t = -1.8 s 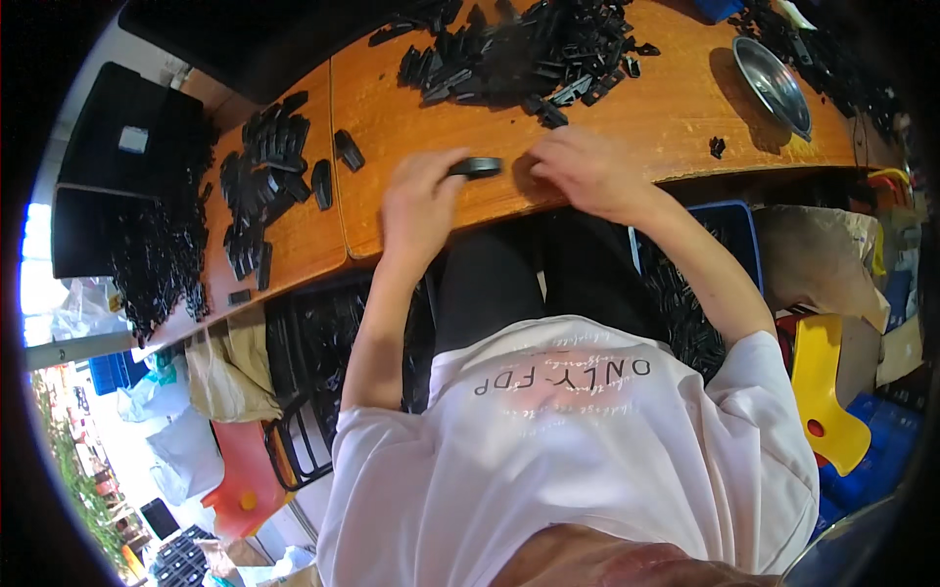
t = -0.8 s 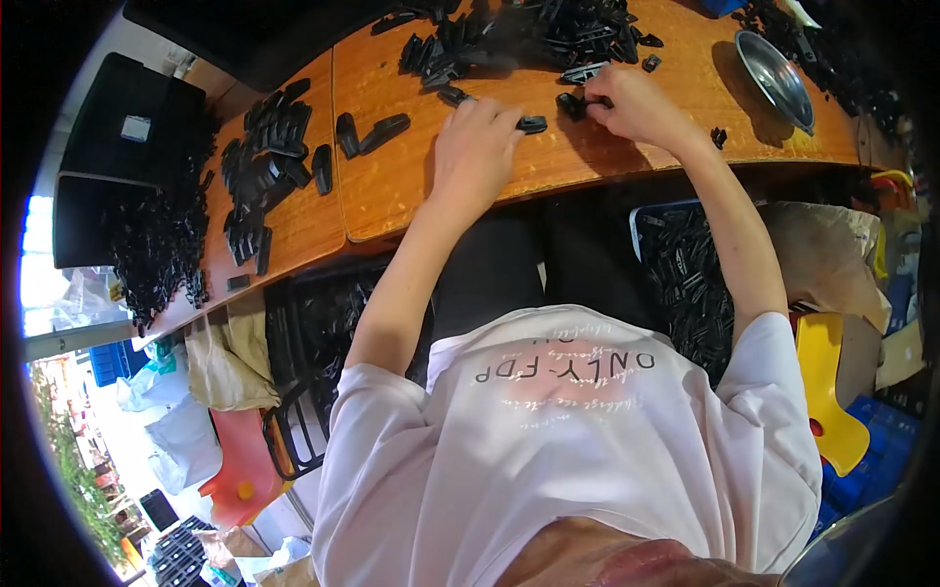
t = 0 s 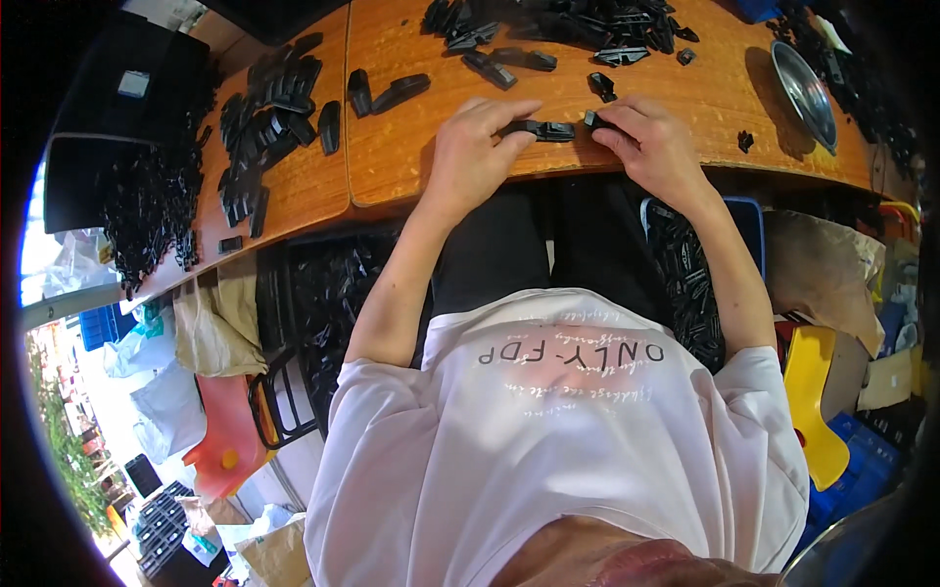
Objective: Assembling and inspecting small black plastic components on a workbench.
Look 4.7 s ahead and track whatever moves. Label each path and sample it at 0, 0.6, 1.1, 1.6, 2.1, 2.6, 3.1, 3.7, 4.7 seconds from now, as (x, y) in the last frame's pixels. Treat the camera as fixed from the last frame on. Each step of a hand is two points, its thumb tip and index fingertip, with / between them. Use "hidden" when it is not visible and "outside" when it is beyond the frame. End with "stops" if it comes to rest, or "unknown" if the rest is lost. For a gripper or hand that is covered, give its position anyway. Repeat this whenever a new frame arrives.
long black plastic clip: (543, 131) (518, 128) (393, 87) stops
long black plastic clip: (489, 69) (489, 69) (489, 69) (529, 119) (517, 121) (512, 120) (403, 98) stops
long black plastic clip: (523, 59) (523, 59) (523, 59) (523, 59) (523, 59) (523, 59) (530, 62) (535, 106) (495, 102)
small black plastic lever: (599, 122) (540, 126) hidden hidden hidden hidden hidden hidden hidden
small black plastic lever: (601, 87) (601, 87) (601, 77) (591, 112) (551, 120) hidden hidden hidden hidden
small black plastic lever: (686, 56) (686, 56) (686, 56) (686, 56) (686, 56) (686, 56) (668, 64) (598, 94) hidden
left hand: (524, 139)/(534, 105) (522, 134)/(527, 101) (472, 75)/(486, 48) (518, 125)/(522, 101) (519, 129)/(527, 98) (492, 133)/(497, 103) (513, 72)/(522, 48) (516, 113)/(521, 93) (479, 115)/(486, 88)
right hand: (604, 134)/(606, 115) (550, 136)/(548, 125) (594, 77)/(597, 54) (592, 115)/(595, 96) (571, 127)/(569, 113) (551, 123)/(551, 111) (671, 67)/(666, 55) (627, 101)/(615, 80) (584, 105)/(586, 98)

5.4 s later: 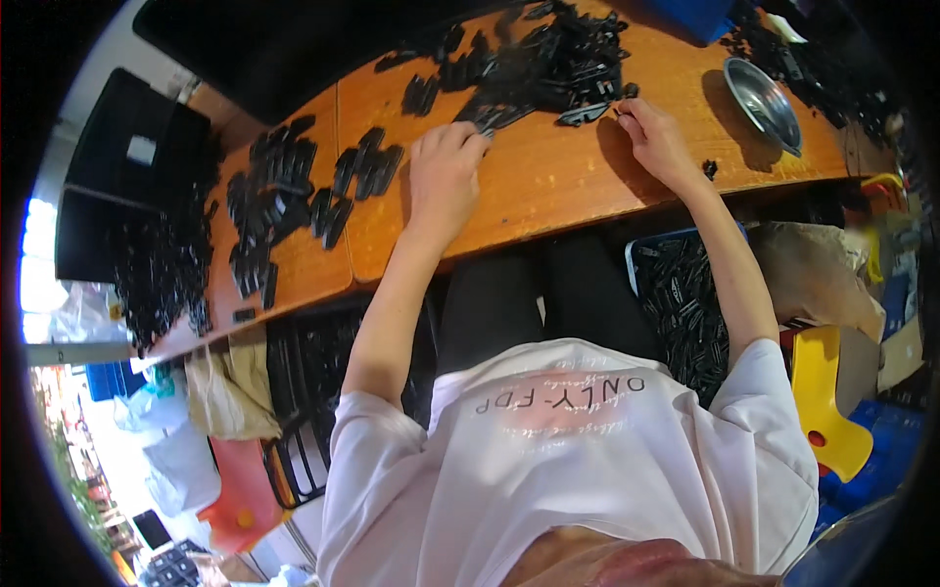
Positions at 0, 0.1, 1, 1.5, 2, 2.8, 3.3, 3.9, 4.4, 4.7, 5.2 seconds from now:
long black plastic clip: (482, 132) (489, 152) (508, 185) (502, 191) (466, 174) (409, 149) stops
long black plastic clip: hidden hidden (507, 144) (507, 144) (507, 144) (493, 178) (517, 194) (497, 196) (396, 193) stops
long black plastic clip: (585, 113) (585, 113) (585, 113) (585, 113) (585, 113) (585, 113) (585, 113) (585, 113) (592, 112) (578, 136) (513, 165)
small black plastic lever: (630, 91) (630, 91) (630, 91) (630, 91) (635, 97) (583, 167) (550, 192) hidden hidden hidden hidden
small black plastic lever: hidden hidden hidden hidden hidden hidden hidden hidden hidden (633, 101) (579, 158)
left hand: (469, 158)/(482, 141) (476, 167)/(491, 150) (495, 195)/(498, 168) (493, 199)/(501, 170) (461, 172)/(472, 140) (485, 169)/(488, 149) (515, 199)/(515, 180) (487, 202)/(496, 170) (572, 123)/(577, 94) (564, 153)/(572, 129) (492, 164)/(492, 148)
right hand: (626, 118)/(618, 107) (608, 138)/(593, 126) (555, 186)/(550, 168) (536, 194)/(532, 181) (659, 110)/(631, 82) (598, 162)/(596, 148) (559, 200)/(559, 185) (533, 200)/(538, 189) (624, 91)/(617, 77) (646, 114)/(638, 102) (623, 173)/(618, 163)

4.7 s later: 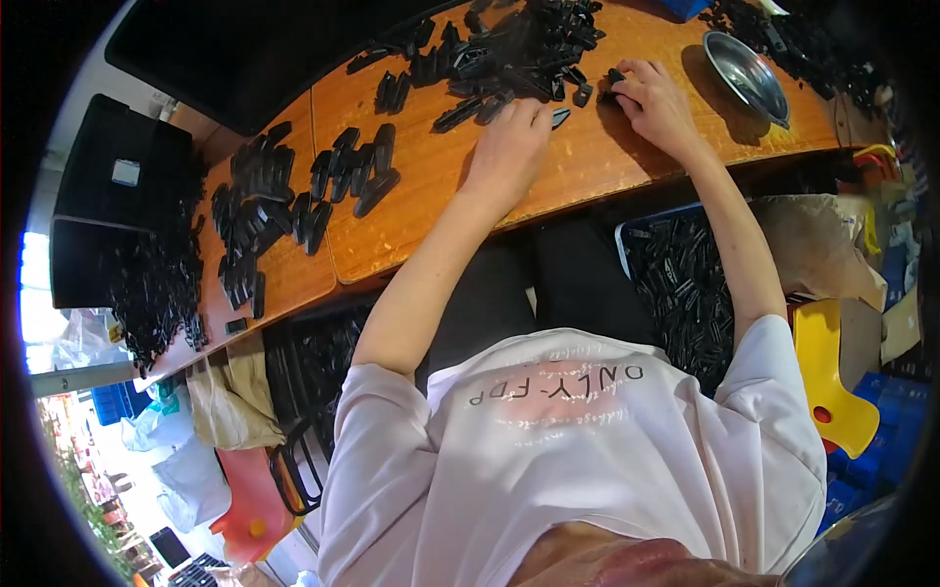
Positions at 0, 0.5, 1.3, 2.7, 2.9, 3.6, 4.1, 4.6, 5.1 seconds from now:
long black plastic clip: (555, 119) (487, 155) (491, 174) (393, 171) stops
long black plastic clip: hidden hidden hidden (517, 154) (519, 159) (514, 162) (505, 159) (421, 157) (421, 157)
long black plastic clip: hidden hidden hidden hidden hidden hidden hidden (496, 103) (504, 162)
small black plastic lever: (613, 81) (559, 141) (529, 166) hidden hidden hidden hidden hidden hidden
small black plastic lever: hidden (583, 97) (583, 97) (575, 79) (566, 132) (545, 154) hidden hidden hidden
small black plastic lever: hidden hidden hidden hidden hidden hidden hidden (563, 87) (575, 137)
left hand: (543, 138)/(550, 113) (469, 154)/(468, 138) (497, 177)/(503, 148) (503, 162)/(506, 135) (516, 164)/(519, 139) (514, 168)/(517, 140) (508, 166)/(511, 140) (489, 126)/(493, 99) (499, 168)/(501, 143)
right hand: (626, 93)/(617, 81) (606, 154)/(599, 144) (541, 174)/(538, 158) (610, 113)/(586, 95) (576, 139)/(569, 122) (562, 158)/(557, 144) (532, 167)/(538, 159) (558, 92)/(558, 74) (582, 132)/(581, 122)

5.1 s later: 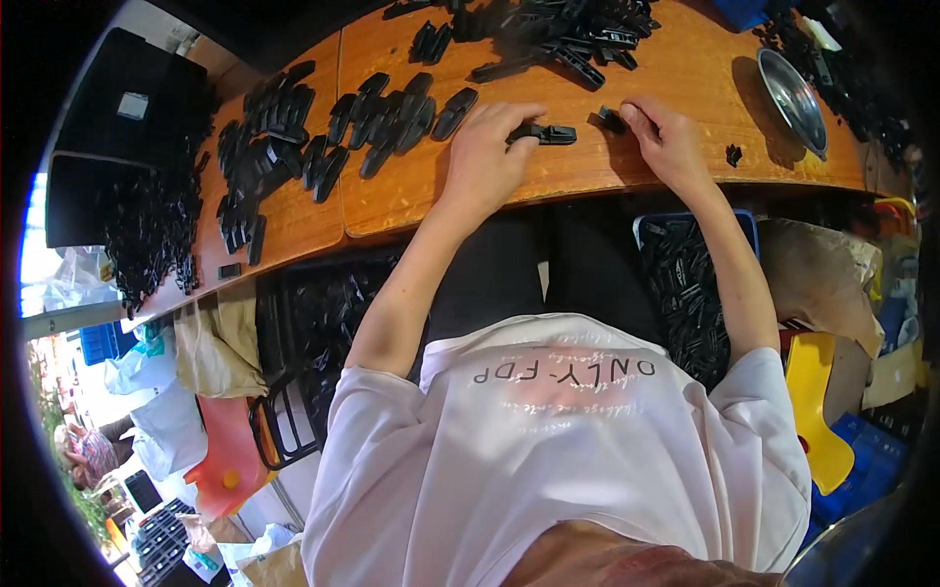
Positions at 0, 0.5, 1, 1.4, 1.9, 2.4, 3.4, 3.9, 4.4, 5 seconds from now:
long black plastic clip: (543, 134) (538, 137) (447, 104) (389, 108) stops
long black plastic clip: (501, 69) (501, 69) (501, 69) (500, 69) (531, 129) (528, 133) (433, 102) stops
long black plastic clip: hidden hidden hidden hidden hidden hidden (584, 78) (513, 118) (537, 129) (535, 127)
small black plastic lever: (613, 120) (576, 135) hidden hidden hidden hidden hidden hidden hidden hidden
small black plastic lever: hidden hidden hidden (609, 88) (611, 115) (574, 140) hidden hidden hidden hidden
small black plastic lever: hidden hidden hidden hidden hidden hidden (628, 72) (619, 119) (579, 132) (565, 125)
left hand: (531, 139)/(537, 114) (535, 146)/(543, 114) (440, 120)/(442, 96) (478, 58)/(471, 48) (531, 115)/(548, 86) (530, 138)/(543, 114) (556, 98)/(574, 77) (494, 107)/(512, 86) (534, 136)/(545, 106) (531, 134)/(545, 106)
right hand: (622, 118)/(622, 107) (589, 142)/(585, 125) (623, 64)/(625, 47) (622, 88)/(617, 78) (616, 123)/(621, 112) (587, 151)/(587, 142) (651, 88)/(639, 69) (623, 120)/(626, 108) (584, 146)/(585, 130) (576, 135)/(578, 125)

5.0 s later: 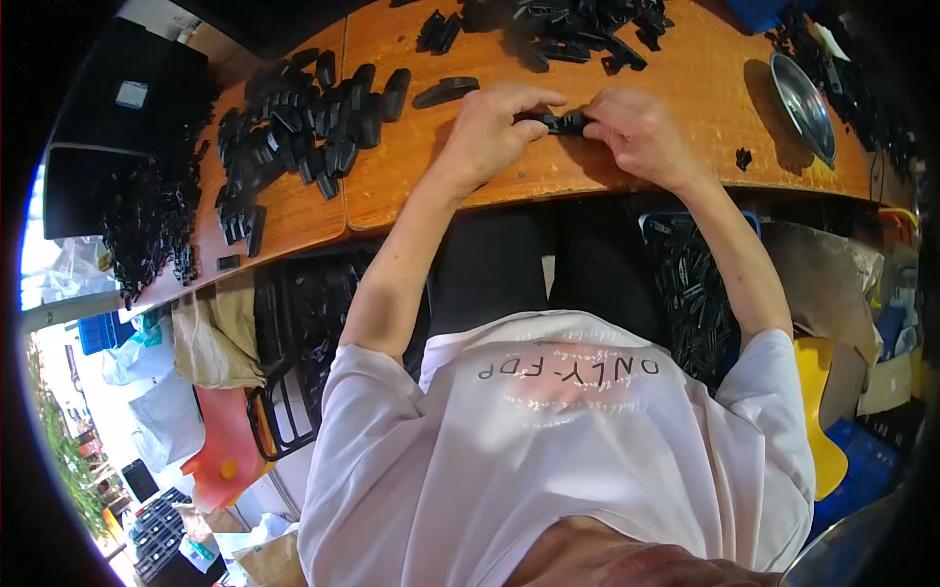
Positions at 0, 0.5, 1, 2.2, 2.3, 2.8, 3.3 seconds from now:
long black plastic clip: (546, 122) (500, 94) (411, 96) stops
long black plastic clip: hidden hidden hidden (523, 103) (531, 91) (485, 94) (485, 94)
long black plastic clip: hidden hidden hidden hidden hidden (604, 102) (586, 122)
small black plastic lever: hidden (609, 62) (608, 95) hidden hidden hidden hidden
left hand: (543, 129)/(558, 101) (491, 106)/(498, 82) (503, 49)/(523, 29) (515, 114)/(522, 89) (524, 94)/(532, 70) (600, 89)/(606, 79) (571, 144)/(582, 116)
right hand: (588, 132)/(591, 121) (601, 92)/(600, 76) (611, 96)/(610, 81) (628, 62)/(638, 59) (646, 64)/(654, 63) (657, 51)/(656, 45) (644, 64)/(639, 52)

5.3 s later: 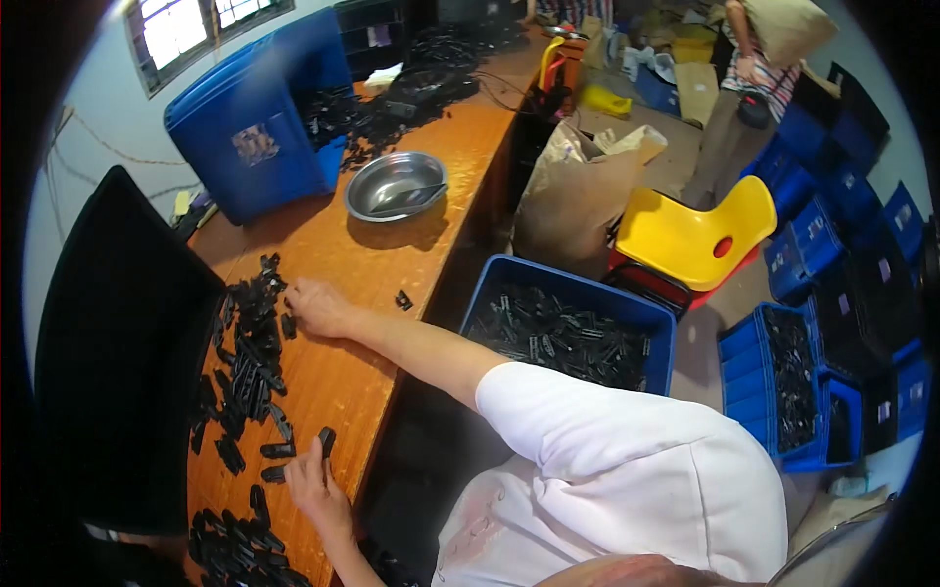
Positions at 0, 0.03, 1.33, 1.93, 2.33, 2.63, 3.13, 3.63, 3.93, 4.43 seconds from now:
long black plastic clip: (325, 443) (327, 440) (334, 432) (287, 470) (259, 492) (259, 492) (259, 492) hidden hidden hidden
long black plastic clip: (278, 451) (278, 451) (278, 451) (278, 451) (312, 450) (315, 453) (315, 451) hidden hidden hidden
long black plastic clip: (280, 423) (280, 423) (280, 423) (280, 423) (280, 423) (280, 423) (280, 423) (280, 423) (282, 416) (297, 441)
small black plastic lever: hidden hidden (338, 393) (338, 388) (323, 419) (323, 429) hidden hidden hidden hidden
left hand: (326, 460)/(318, 437) (326, 458)/(319, 435) (329, 450)/(313, 433) (263, 451)/(245, 434) (307, 451)/(297, 440) (313, 456)/(303, 441) (316, 452)/(303, 437) (256, 468)/(245, 453) (276, 408)/(271, 393) (288, 451)/(274, 434)
right hand: (302, 310)/(297, 296) (304, 310)/(296, 293) (343, 396)/(333, 385) (341, 397)/(336, 383) (331, 421)/(322, 411) (333, 428)/(324, 422) (335, 428)/(326, 427) (301, 311)/(286, 308) (300, 325)/(298, 321) (293, 339)/(292, 333)

